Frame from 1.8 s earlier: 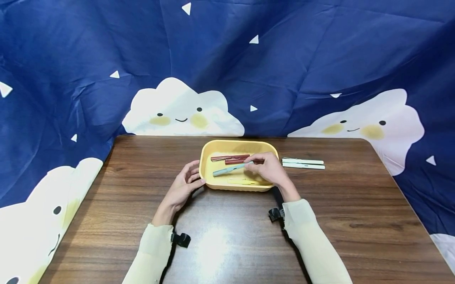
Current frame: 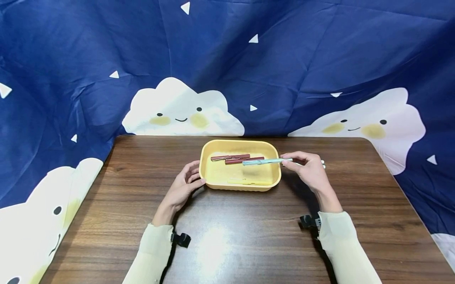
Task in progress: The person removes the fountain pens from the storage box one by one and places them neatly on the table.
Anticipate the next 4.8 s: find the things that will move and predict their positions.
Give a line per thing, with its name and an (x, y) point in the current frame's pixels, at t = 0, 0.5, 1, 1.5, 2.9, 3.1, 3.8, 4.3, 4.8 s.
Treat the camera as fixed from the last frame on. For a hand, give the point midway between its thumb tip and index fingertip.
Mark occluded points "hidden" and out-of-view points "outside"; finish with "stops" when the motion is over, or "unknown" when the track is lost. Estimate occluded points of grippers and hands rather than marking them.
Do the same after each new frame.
light blue fountain pen: (267, 161) (280, 161) (289, 164) (297, 165) (304, 171) stops
right hand: (288, 159) (301, 161) (310, 163) (317, 168) (325, 173) (325, 171) (324, 171) (325, 170) (326, 166)

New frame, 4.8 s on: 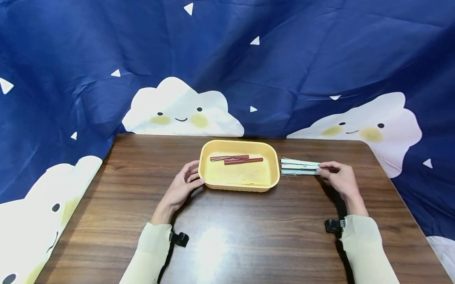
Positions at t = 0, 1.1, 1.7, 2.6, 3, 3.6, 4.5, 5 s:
right hand: (324, 167) (299, 154) (284, 153) (261, 153) (254, 152) (250, 158) (251, 163) (251, 158)

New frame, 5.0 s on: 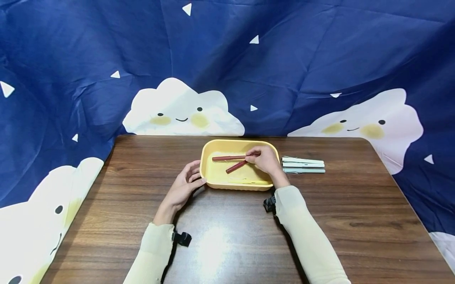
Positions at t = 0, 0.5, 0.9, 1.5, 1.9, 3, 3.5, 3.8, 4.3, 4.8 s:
dark red fountain pen: (234, 158) (236, 156) (237, 154) (242, 153) (248, 153) (262, 155) (272, 157) (279, 157) (291, 160) (300, 165)
right hand: (252, 157) (251, 156) (251, 154) (259, 152) (265, 153) (281, 155) (291, 156) (299, 156) (311, 160) (322, 165)

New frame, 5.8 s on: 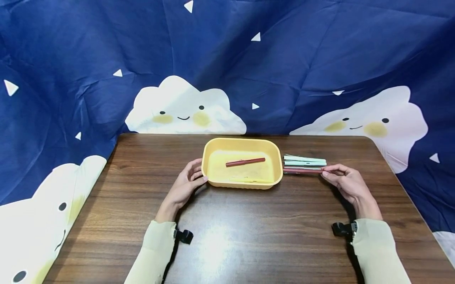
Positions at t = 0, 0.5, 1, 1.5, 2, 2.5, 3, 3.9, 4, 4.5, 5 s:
right hand: (327, 171) (325, 172) (325, 171) (325, 170) (329, 168) (325, 161) (313, 156) (281, 153) (278, 152) (270, 151) (257, 152)

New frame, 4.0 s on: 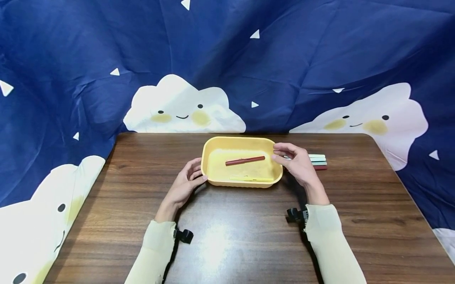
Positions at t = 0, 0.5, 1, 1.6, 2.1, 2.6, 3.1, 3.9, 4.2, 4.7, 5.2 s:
right hand: (278, 151) (270, 150) (257, 150) (253, 153) (252, 156) (252, 162) (252, 165) (250, 162) (250, 161) (252, 158) (256, 157)

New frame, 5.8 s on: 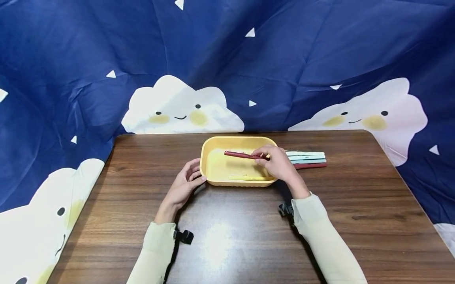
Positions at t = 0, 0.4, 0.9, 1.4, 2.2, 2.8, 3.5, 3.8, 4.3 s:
dark red fountain pen: (247, 156) (251, 156) (257, 157) (262, 161) (274, 162) (284, 165) (294, 167) (300, 168) (308, 170)
right hand: (259, 158) (263, 158) (269, 159) (274, 162) (286, 164) (294, 167) (305, 169) (310, 170) (320, 173)

